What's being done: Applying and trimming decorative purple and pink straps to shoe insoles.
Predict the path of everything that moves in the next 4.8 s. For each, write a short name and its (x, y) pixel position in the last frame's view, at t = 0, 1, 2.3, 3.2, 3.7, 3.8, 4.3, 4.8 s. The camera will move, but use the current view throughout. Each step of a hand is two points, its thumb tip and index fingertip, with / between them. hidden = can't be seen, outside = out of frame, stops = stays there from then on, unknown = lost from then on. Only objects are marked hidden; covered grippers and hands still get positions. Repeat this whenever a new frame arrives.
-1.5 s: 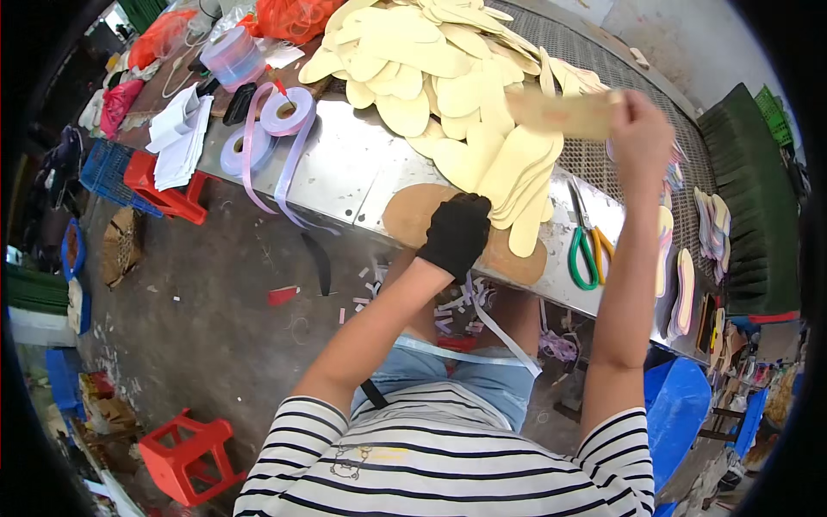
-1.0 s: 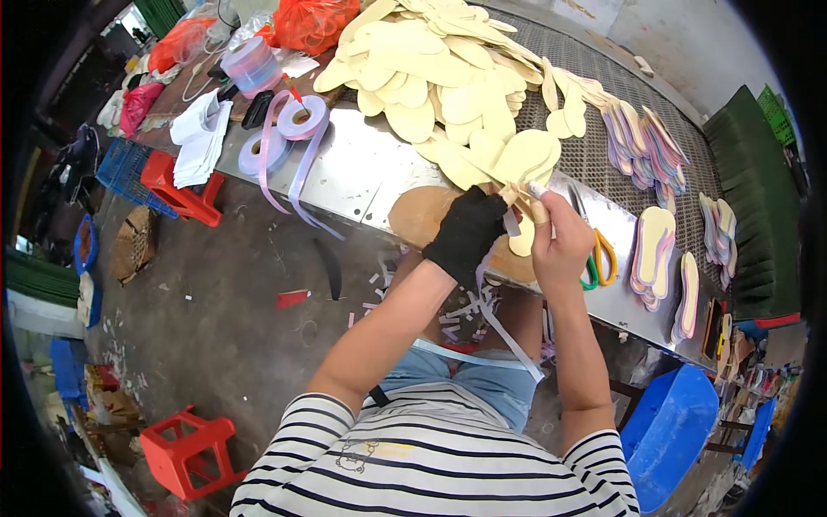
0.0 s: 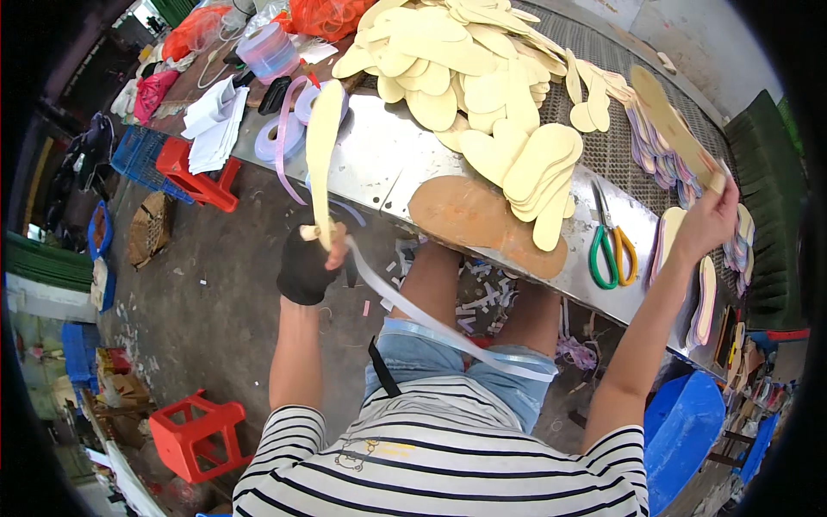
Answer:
pale yellow insole with red-printed back: (322, 155) (449, 184) (503, 228) (456, 184) stops
pale yellow insole with red-printed back: (673, 127) (550, 163) stops
purple ribbon strap: (413, 310) (500, 278) (557, 282) (525, 259) (488, 276) (480, 277) (460, 314) (490, 303)
scissors with green and yellow handles: (609, 235) (609, 235) (609, 235) (604, 274) (601, 292) (553, 333) (526, 334) (622, 251)
left hand: (317, 224)/(337, 238) (441, 197)/(465, 193) (514, 245)/(525, 218) (513, 279)/(521, 274) (479, 288)/(487, 294) (472, 289)/(479, 295) (456, 302)/(460, 311) (492, 287)/(506, 272)
right hand: (704, 173)/(707, 163) (494, 266)/(502, 258) (560, 251)/(544, 252) (588, 228)/(593, 212) (596, 317)/(603, 302) (548, 361)/(559, 339) (526, 358)/(539, 350) (564, 285)/(586, 248)

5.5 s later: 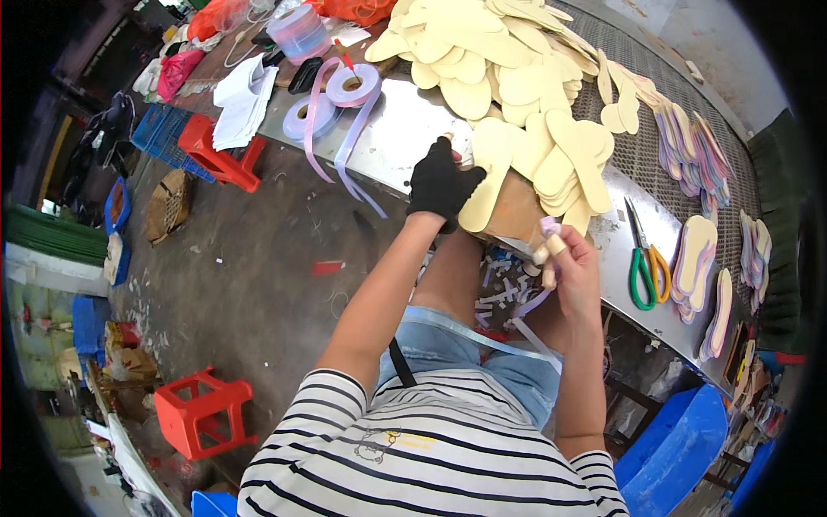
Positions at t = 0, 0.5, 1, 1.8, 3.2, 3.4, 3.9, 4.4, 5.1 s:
pale yellow insole with red-printed back: (487, 174) (510, 192) (539, 224) (547, 224) (515, 183) (486, 159) (482, 155) (516, 165) (540, 194)
purple ribbon strap: (540, 284) (544, 308) (576, 309) (566, 322) (551, 192) (532, 196) (537, 222) (550, 229) (563, 264)
left hand: (478, 171)/(454, 143) (514, 190)/(515, 163) (551, 236)/(550, 211) (570, 220)/(571, 192) (542, 203)/(547, 183) (512, 156)/(527, 156) (537, 180)/(531, 162) (550, 198)/(546, 181) (558, 263)/(557, 243)
right hand: (551, 237)/(544, 236) (543, 261)/(540, 253) (591, 236)/(590, 227) (570, 226)/(571, 221) (559, 217)/(557, 214) (565, 235)/(561, 233) (542, 268)/(539, 266) (531, 256)/(538, 258) (576, 207)/(576, 227)

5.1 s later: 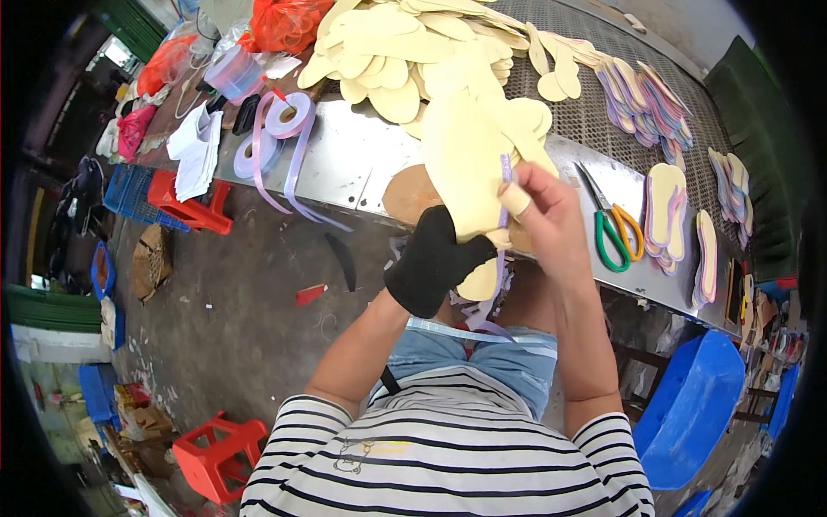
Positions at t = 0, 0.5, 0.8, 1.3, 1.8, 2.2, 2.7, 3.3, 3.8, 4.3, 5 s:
pale yellow insole with red-printed back: (468, 181) (443, 184) (487, 269) (448, 286) (459, 255) (463, 254) (456, 228) (395, 204) (397, 249) (414, 252) (425, 256)
purple ribbon strap: (503, 246) (515, 214) (521, 259) (524, 246) (492, 216) (485, 212) (473, 233) (450, 224) (462, 268) (458, 241) (457, 233)
scissors with green and yellow handles: (609, 217) (609, 217) (609, 217) (609, 217) (609, 217) (609, 217) (609, 217) (609, 217) (609, 217) (609, 212) (492, 305)
left hand: (499, 245)/(497, 225) (404, 165)/(365, 128) (461, 276)/(460, 251) (462, 290)/(470, 271) (464, 231)/(476, 218) (494, 239)/(486, 213) (476, 190)/(468, 180) (417, 204)/(434, 192) (414, 234)/(422, 236) (403, 219)/(425, 223) (417, 220)/(434, 222)
right hand: (499, 185)/(505, 205) (506, 241)/(506, 232) (505, 269)/(506, 247) (581, 251)/(584, 237) (505, 258)/(509, 250) (485, 251)/(490, 248) (479, 260)/(488, 260) (484, 236)/(483, 234) (548, 188)/(544, 190) (620, 236)/(627, 230) (487, 340)/(510, 297)

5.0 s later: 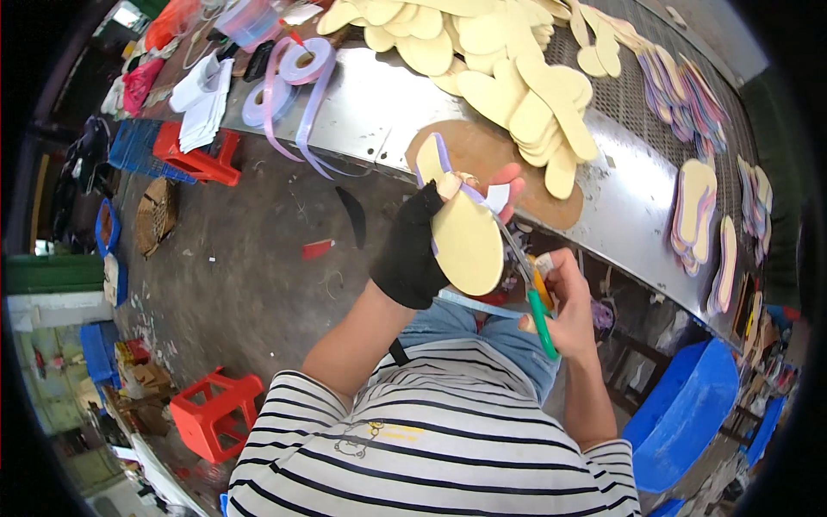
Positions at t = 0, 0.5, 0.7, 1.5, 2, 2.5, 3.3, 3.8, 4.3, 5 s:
pale yellow insole with red-printed back: (459, 220) (405, 174) (418, 177) (411, 124) (491, 169) (540, 238) (528, 252) (526, 276) (525, 264) (523, 190)
purple ribbon strap: (495, 198) (470, 162) (476, 150) (468, 229) (460, 218) (449, 205) hidden hidden hidden hidden
scissors with green and yellow handles: (530, 284) (640, 204) (637, 197) stops
left hand: (454, 177)/(472, 181) (388, 119)/(426, 110) (390, 116)/(438, 108) (402, 106)/(418, 102) (511, 178)/(511, 172) (550, 264)/(539, 251) (550, 188)/(537, 181) (533, 187)/(531, 182) (531, 184)/(530, 183) (507, 169)/(514, 166)
right hand: (515, 321)/(539, 275) (645, 229)/(659, 222) (531, 210)/(543, 169) (540, 268)/(546, 256) (525, 220)/(537, 232) (591, 162)/(594, 170) (555, 218)/(562, 228) (561, 196)/(539, 216) (551, 185)/(553, 200) (535, 206)/(534, 221)

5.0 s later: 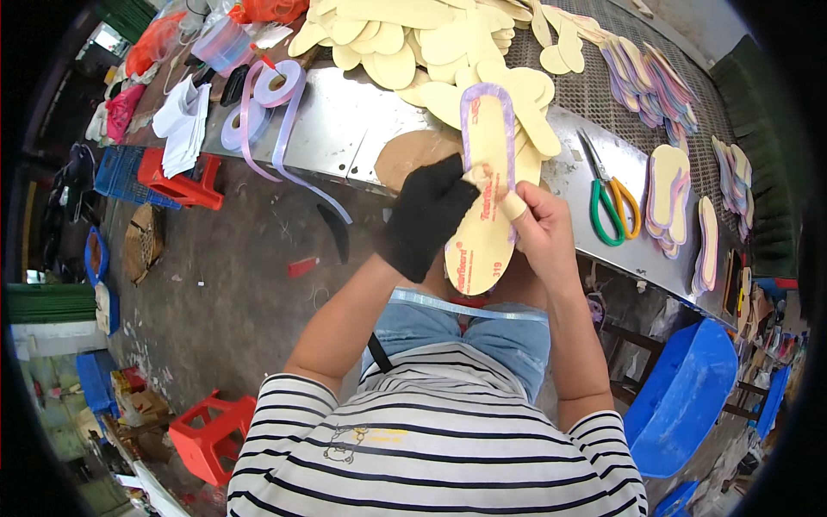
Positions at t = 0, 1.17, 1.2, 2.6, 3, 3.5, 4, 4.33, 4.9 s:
pale yellow insole with red-printed back: (486, 191) (519, 154) (512, 158) hidden hidden hidden hidden hidden hidden
purple ribbon strap: hidden hidden hidden (426, 212) (433, 285) (425, 235) (404, 213) (383, 214) hidden
light blue ribbon strap: (470, 310) (470, 310) (470, 310) (470, 310) (470, 310) (470, 310) (470, 310) (470, 310) (435, 308)
left hand: (468, 173)/(476, 169) (478, 197)/(479, 212) (480, 191)/(482, 206) (407, 222)/(404, 202) (434, 281)/(434, 273) (332, 217)/(332, 215) (302, 181)/(304, 176) (253, 163)/(255, 160) (370, 299)/(368, 291)
right hand: (498, 205)/(500, 219) (554, 196)/(545, 181) (552, 196)/(542, 184) (458, 298)/(451, 286) (465, 266)/(458, 251) (520, 272)/(512, 275) (504, 279)/(500, 280) (504, 281)/(501, 274) (493, 290)/(496, 274)

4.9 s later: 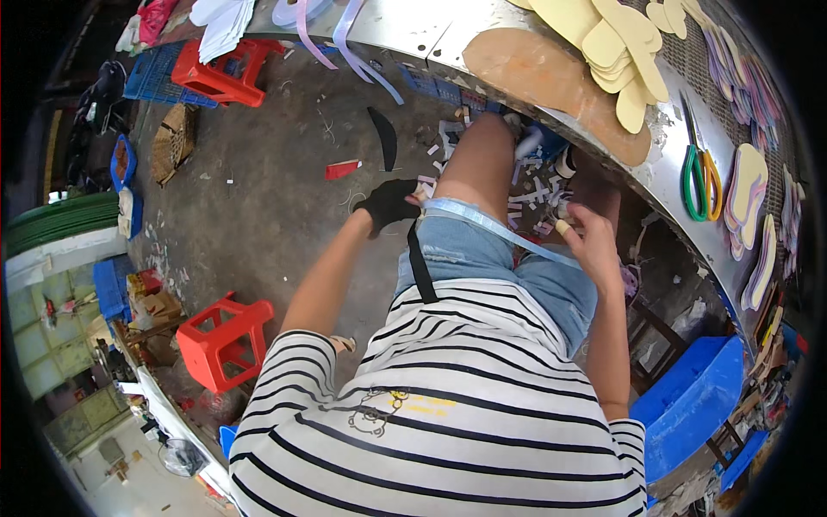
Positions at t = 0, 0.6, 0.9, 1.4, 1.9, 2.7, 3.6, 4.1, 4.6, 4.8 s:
pale yellow insole with red-printed back: (633, 45) (633, 45) (633, 45) (633, 45) (633, 45) hidden (632, 27) (587, 24) (578, 24) (597, 33)
light blue ribbon strap: (498, 230) (505, 152) (476, 165) (553, 134) (596, 172) (579, 192) (604, 199) (637, 166) (637, 198) (628, 192)
scissors with green and yellow handles: (696, 159) (696, 159) (696, 159) (696, 159) (697, 155) (608, 225) (769, 150) stops
left hand: (416, 208)/(415, 200) (362, 155)/(362, 150) (340, 120)/(348, 112) (509, 100)/(505, 89) (573, 141)/(571, 135) (540, 177)/(542, 177) (592, 97)/(592, 88) (622, 79)/(626, 65) (590, 65)/(606, 46) (591, 36)/outside
right hand: (563, 226)/(568, 210) (659, 204)/(643, 205) (598, 261)/(606, 257) (565, 191)/(553, 182) (697, 195)/(710, 177) (588, 267)/(611, 244) (649, 75)/(666, 57) (625, 115)/(643, 91) (657, 142)/(652, 128) (630, 141)/(629, 127)

